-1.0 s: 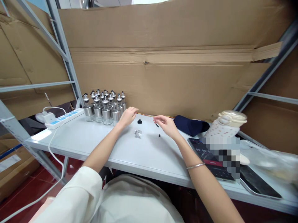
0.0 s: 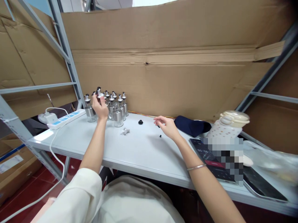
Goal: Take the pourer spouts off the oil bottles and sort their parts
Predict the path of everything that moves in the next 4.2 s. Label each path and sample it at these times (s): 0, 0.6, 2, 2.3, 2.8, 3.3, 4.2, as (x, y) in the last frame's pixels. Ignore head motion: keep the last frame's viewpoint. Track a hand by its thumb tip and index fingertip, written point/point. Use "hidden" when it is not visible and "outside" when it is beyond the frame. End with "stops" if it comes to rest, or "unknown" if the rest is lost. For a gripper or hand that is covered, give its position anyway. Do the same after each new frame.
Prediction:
glass oil bottle with steel sleeve: (106, 111) (128, 111) (118, 116) stops
silver metal pourer spout: (125, 131) (125, 131) (125, 131) (125, 131) hidden hidden (139, 133)
silver metal pourer spout: (100, 94) (121, 96) (117, 102) stops
black plastic spout lever: (99, 89) (119, 91) hidden hidden hidden hidden hidden
left hand: (101, 97)/(99, 93) (123, 99)/(120, 94) (120, 109)/(113, 97) (120, 109)/(111, 97) (141, 123)/(141, 121) (135, 133)/(142, 126) (139, 134)/(141, 127)

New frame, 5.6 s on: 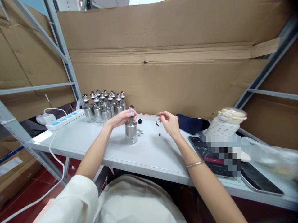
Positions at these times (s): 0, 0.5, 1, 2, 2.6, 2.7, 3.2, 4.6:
glass oil bottle with steel sleeve: (131, 130) (150, 143) (152, 147) (147, 147) (148, 147) (148, 147) (148, 147) (113, 116)
silver metal pourer spout: (132, 111) (153, 122) (157, 125) (155, 123) (156, 122) (156, 121) (166, 113) (166, 113)
black rubber stopper: (131, 118) hidden hidden hidden (153, 125) (154, 125) (165, 118) (166, 118)
black plastic spout lever: (132, 107) (155, 116) (160, 118) (161, 118) (163, 116) (163, 115) (169, 106) (168, 107)
left hand: (133, 114)/(135, 115) (150, 125)/(155, 130) (153, 129)/(157, 127) (150, 123)/(154, 132) (152, 132)/(157, 131) (153, 134)/(158, 131) (152, 137)/(159, 136) (114, 106)/(111, 101)
right hand: (162, 117)/(157, 116) (158, 125)/(148, 122) (160, 127)/(150, 124) (157, 123)/(150, 120) (159, 122)/(149, 119) (160, 122)/(149, 119) (169, 110)/(166, 112) (167, 111)/(164, 112)

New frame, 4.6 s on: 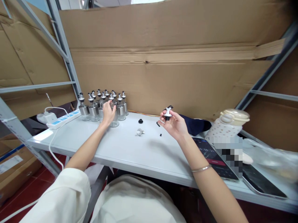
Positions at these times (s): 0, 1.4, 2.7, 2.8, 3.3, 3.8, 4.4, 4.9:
glass oil bottle with steel sleeve: (84, 111) (84, 111) (89, 111) stops
silver metal pourer spout: (168, 113) (165, 114) (164, 115) (164, 115) (164, 116) (163, 116) (162, 116) (157, 128)
black rubber stopper: (167, 118) (165, 119) (164, 120) (164, 120) (164, 121) (163, 121) (162, 121) (158, 133)
black plastic spout lever: (170, 107) (167, 108) (166, 109) (166, 109) (165, 109) (165, 110) (164, 110) (157, 122)
left hand: (115, 106)/(112, 101) (113, 108)/(100, 101) (86, 110)/(84, 111) (90, 110)/(85, 110) (103, 112)/(84, 105) (111, 114)/(92, 99) (129, 117)/(122, 102) (154, 134)/(154, 121)
right hand: (169, 111)/(166, 112) (166, 112)/(163, 113) (165, 113)/(162, 114) (165, 113)/(162, 115) (164, 113)/(161, 115) (164, 113)/(161, 115) (164, 114)/(160, 115) (159, 129)/(159, 129)

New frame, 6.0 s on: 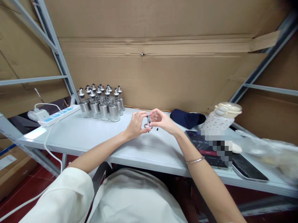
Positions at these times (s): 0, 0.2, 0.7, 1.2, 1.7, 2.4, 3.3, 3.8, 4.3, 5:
silver metal pourer spout: (148, 125) (148, 124) (147, 122) (146, 124) (142, 115) (141, 113) (141, 114) (141, 114) (141, 114) (146, 120)
black plastic spout lever: (149, 118) (148, 118) (148, 116) (154, 117) (159, 119) (162, 120) (159, 119) (157, 119) (156, 118) hidden
left hand: (151, 131)/(150, 117) (152, 129)/(148, 119) (152, 127)/(148, 117) (151, 127)/(146, 127) (146, 120)/(143, 117) (143, 118)/(141, 116) (143, 119)/(141, 117) (143, 119)/(141, 117) (143, 120)/(141, 117) (147, 126)/(146, 121)
right hand: (149, 126)/(150, 116) (147, 125)/(146, 116) (147, 122)/(149, 113) (146, 120)/(149, 123) (158, 112)/(155, 114) (165, 122)/(163, 120) (163, 121)/(159, 119) (161, 122)/(156, 119) (159, 122)/(153, 121) (151, 118)/(148, 118)

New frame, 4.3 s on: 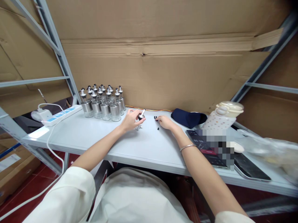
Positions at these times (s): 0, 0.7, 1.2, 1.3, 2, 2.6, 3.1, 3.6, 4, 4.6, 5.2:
silver metal pourer spout: (142, 114) (147, 120) (148, 122) (148, 122) (147, 120) (147, 121) (147, 121) (147, 121) (148, 120) (148, 119) (144, 112)
black rubber stopper: (140, 118) (143, 122) (144, 124) (144, 124) (144, 122) (144, 122) (144, 122) (144, 122) (145, 119) (145, 119) (140, 114)
small black spout cap: hidden (151, 116) (152, 120) (152, 120) (154, 119) (157, 124) (159, 128) (159, 130) (159, 130) (159, 130) hidden
left hand: (144, 119)/(142, 117) (148, 125)/(147, 121) (149, 128)/(148, 125) (150, 128)/(148, 126) (148, 126)/(148, 122) (148, 126)/(148, 122) (148, 126)/(148, 122) (147, 127)/(148, 120) (147, 124)/(147, 117) (145, 120)/(144, 120) (142, 107)/(139, 114)
right hand: (160, 122)/(154, 121) (152, 118)/(149, 118) (150, 118)/(153, 123) (150, 117)/(155, 123) (155, 120)/(156, 122) (162, 128)/(161, 127) (162, 132)/(158, 129) (155, 119)/(156, 121) (150, 121)/(151, 122) (148, 117)/(152, 124) (144, 115)/(145, 115)

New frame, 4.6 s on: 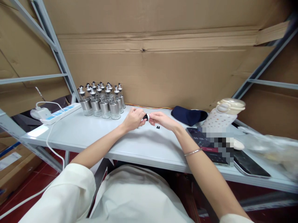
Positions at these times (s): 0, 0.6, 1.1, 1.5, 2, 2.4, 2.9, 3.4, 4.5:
glass oil bottle with steel sleeve: (96, 107) (96, 107) (96, 107) (96, 107) (96, 107) (96, 107) (96, 107) (95, 106) (120, 110)
silver metal pourer spout: (149, 117) (143, 110) (147, 109) (148, 110) (143, 121) (141, 129) stops
black rubber stopper: (145, 117) (140, 112) (144, 110) (145, 110) (135, 113) (134, 116) stops
left hand: (145, 118)/(144, 118) (142, 104)/(139, 112) (146, 102)/(141, 112) (146, 106)/(142, 113) (135, 114)/(137, 112) (134, 115)/(135, 113) (134, 108)/(135, 107) (90, 94)/(83, 91) (120, 95)/(117, 92)
right hand: (148, 115)/(152, 122) (144, 112)/(145, 113) (149, 109)/(149, 113) (149, 108)/(151, 116) (144, 121)/(146, 126) (145, 129)/(145, 127) (147, 126)/(144, 125) (147, 123)/(145, 123) (147, 123)/(145, 123)

